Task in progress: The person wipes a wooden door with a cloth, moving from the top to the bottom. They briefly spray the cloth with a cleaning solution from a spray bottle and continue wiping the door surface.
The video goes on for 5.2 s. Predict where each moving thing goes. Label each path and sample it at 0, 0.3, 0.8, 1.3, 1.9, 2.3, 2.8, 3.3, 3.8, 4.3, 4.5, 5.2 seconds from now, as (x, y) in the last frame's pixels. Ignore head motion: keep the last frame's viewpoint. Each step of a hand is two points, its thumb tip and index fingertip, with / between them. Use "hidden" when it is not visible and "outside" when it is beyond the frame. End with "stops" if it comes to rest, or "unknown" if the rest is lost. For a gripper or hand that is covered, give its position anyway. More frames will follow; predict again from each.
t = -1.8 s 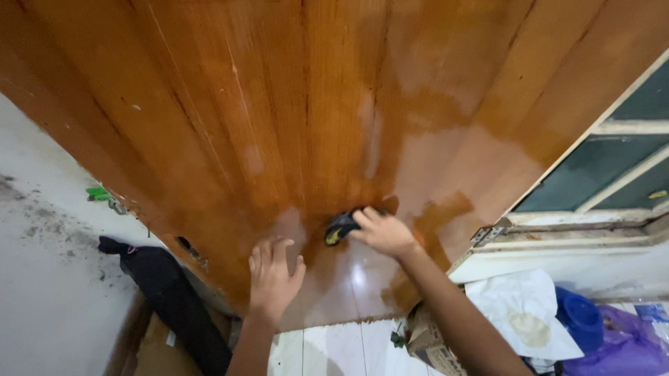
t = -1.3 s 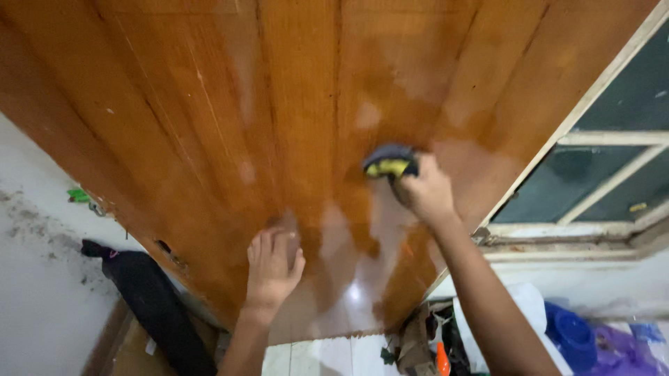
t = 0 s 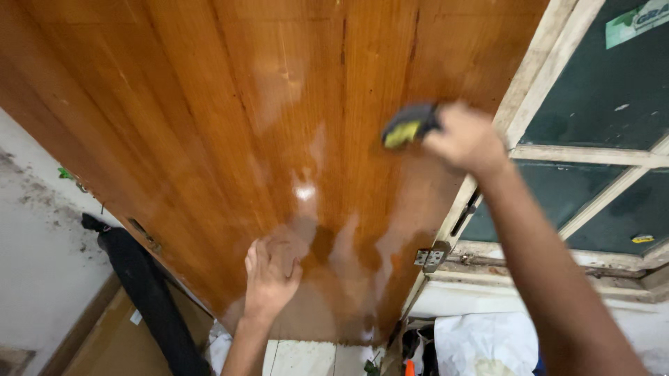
grey and yellow cloth: (413, 125) (420, 126) (402, 149) (390, 127) (416, 54) (324, 96) (272, 118) outside (273, 160) outside (224, 112) (226, 14)
left hand: (296, 263)/(287, 245) (295, 266)/(284, 248) (285, 270)/(279, 258) (300, 256)/(290, 239) (273, 250)/(263, 240) (252, 248)/(248, 235) (230, 240)/(226, 231) (205, 239)/(202, 230) (191, 206)/(185, 195) (158, 194)/(146, 183) (148, 196)/(136, 185) (108, 176)/(98, 167)
right hand: (429, 137)/(436, 129) (427, 142)/(438, 144) (420, 151)/(416, 155) (407, 142)/(408, 144) (410, 85)/(407, 71) (334, 114)/(337, 99) (285, 118)/(296, 114) (306, 24)/(298, 22) (293, 163)/(285, 165) (281, 23)/(274, 12) (246, 125)/(243, 119) (237, 51)/(234, 50)

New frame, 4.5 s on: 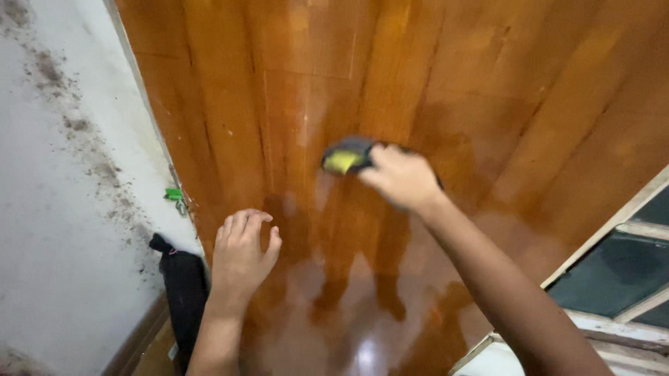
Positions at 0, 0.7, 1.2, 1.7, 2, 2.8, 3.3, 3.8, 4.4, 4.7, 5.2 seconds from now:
grey and yellow cloth: (353, 157) (392, 76) (305, 146) (278, 167) (293, 117) (261, 116) (210, 167) (191, 46) (165, 67) (168, 101) (246, 134)
left hand: (273, 230)/(265, 218) (239, 206)/(233, 196) (214, 198)/(207, 189) (191, 194)/(185, 185) (193, 191)/(186, 182) (147, 204)/(142, 197) (131, 212)/(124, 206) (84, 203)/(76, 199) (71, 203)/(65, 198) (97, 213)/(95, 207) (134, 217)/(130, 213)
right hand: (373, 171)/(371, 165) (390, 107)/(391, 106) (328, 155)/(321, 155) (302, 176)/(295, 171) (310, 135)/(316, 123) (286, 134)/(277, 132) (238, 173)/(230, 174) (213, 79)/(202, 67) (197, 90)/(186, 84) (200, 123)/(195, 120) (270, 149)/(263, 148)

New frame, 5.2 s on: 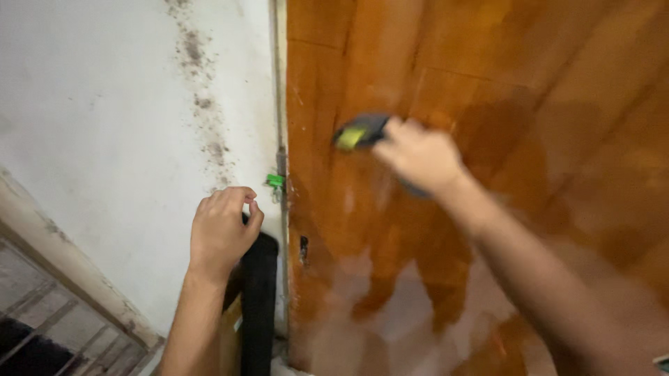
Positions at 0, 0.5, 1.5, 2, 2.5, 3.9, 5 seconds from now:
grey and yellow cloth: (367, 133) (382, 151) (495, 241) outside (545, 271) outside outside
left hand: (253, 202)/(250, 198) (292, 218)/(288, 210) (415, 248)/(412, 241) (441, 271)/(439, 263) (447, 279)/(445, 274) (540, 283)/(531, 263) (570, 298)/(558, 277)
right hand: (389, 151)/(382, 148) (407, 171)/(405, 171) (520, 251)/(514, 250) outside (571, 278)/(564, 277) outside outside

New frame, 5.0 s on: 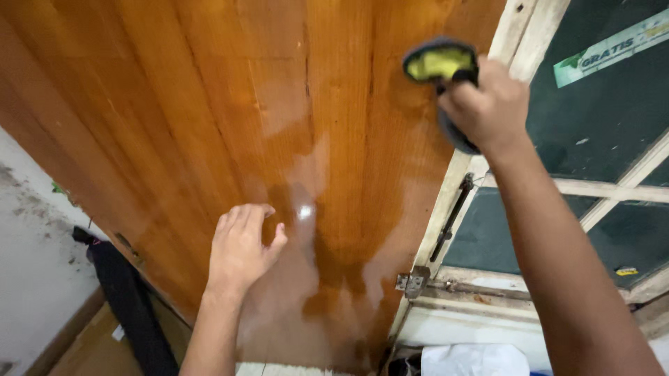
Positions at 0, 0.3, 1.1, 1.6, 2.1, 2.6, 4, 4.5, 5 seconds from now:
grey and yellow cloth: (444, 71) (406, 181) (357, 300) (316, 353) outside outside outside outside outside
left hand: (279, 225)/(268, 211) (278, 236)/(267, 222) (289, 330)/(281, 309) outside outside outside (331, 374)/(332, 369) outside outside
right hand: (449, 93)/(454, 89) (419, 192)/(423, 194) (360, 299)/(360, 287) (322, 357)/(336, 334) outside outside outside outside outside

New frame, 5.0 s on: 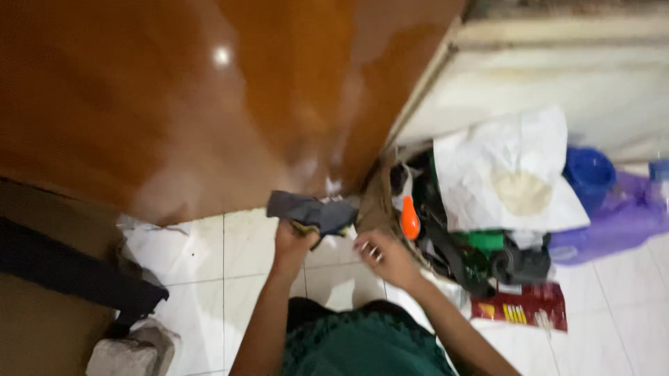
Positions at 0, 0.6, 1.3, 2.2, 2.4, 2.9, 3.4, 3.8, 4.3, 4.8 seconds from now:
grey and yellow cloth: (313, 214) (314, 205) (308, 200) (300, 215) (300, 215) (305, 209) (303, 211) (298, 208) (300, 209) (311, 211)
spray bottle with orange nozzle: (410, 220) (402, 224) (408, 213) (375, 250) (371, 247) (369, 242) (365, 242) (366, 244) (367, 245) (370, 238)
left hand: (316, 232)/(307, 212) (324, 220)/(316, 199) (294, 209)/(292, 181) (280, 213)/(288, 185) (280, 210)/(289, 184) (284, 205)/(294, 180) (277, 207)/(291, 182) (272, 208)/(282, 182) (274, 209)/(285, 183) (289, 207)/(304, 185)
right hand: (360, 257)/(359, 243) (392, 239)/(407, 211) (407, 202)/(409, 185) (349, 253)/(343, 226) (346, 248)/(345, 232) (358, 242)/(342, 225) (352, 244)/(341, 232) (353, 246)/(337, 228) (354, 245)/(345, 235) (356, 238)/(345, 223)

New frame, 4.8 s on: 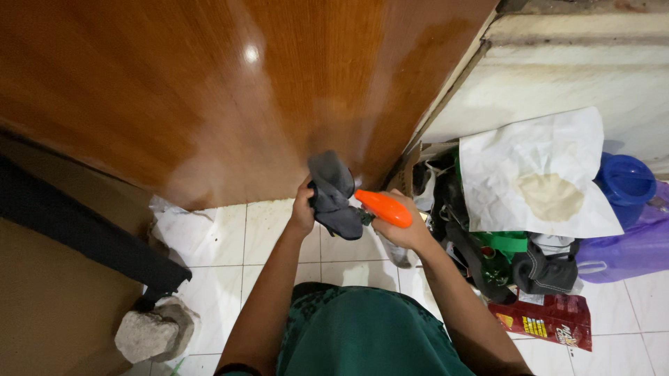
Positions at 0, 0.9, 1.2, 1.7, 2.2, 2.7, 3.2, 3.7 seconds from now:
grey and yellow cloth: (333, 195) (337, 191) (336, 191) (344, 194) (363, 205) (356, 201) (357, 179) (367, 144)
spray bottle with orange nozzle: (391, 221) (396, 217) (396, 218) (439, 204) (437, 216) (425, 207) (430, 201) (430, 201)
left hand: (312, 190)/(327, 169) (316, 183)/(328, 165) (318, 181)/(328, 167) (336, 183)/(337, 177) (361, 196)/(360, 191) (354, 196)/(351, 191) (357, 188)/(349, 164) (362, 172)/(356, 164)
right hand: (377, 221)/(366, 206) (379, 223)/(370, 205) (384, 222)/(381, 210) (417, 211)/(435, 182) (427, 220)/(437, 197) (426, 225)/(443, 201) (374, 203)/(377, 181) (381, 168)/(393, 136)

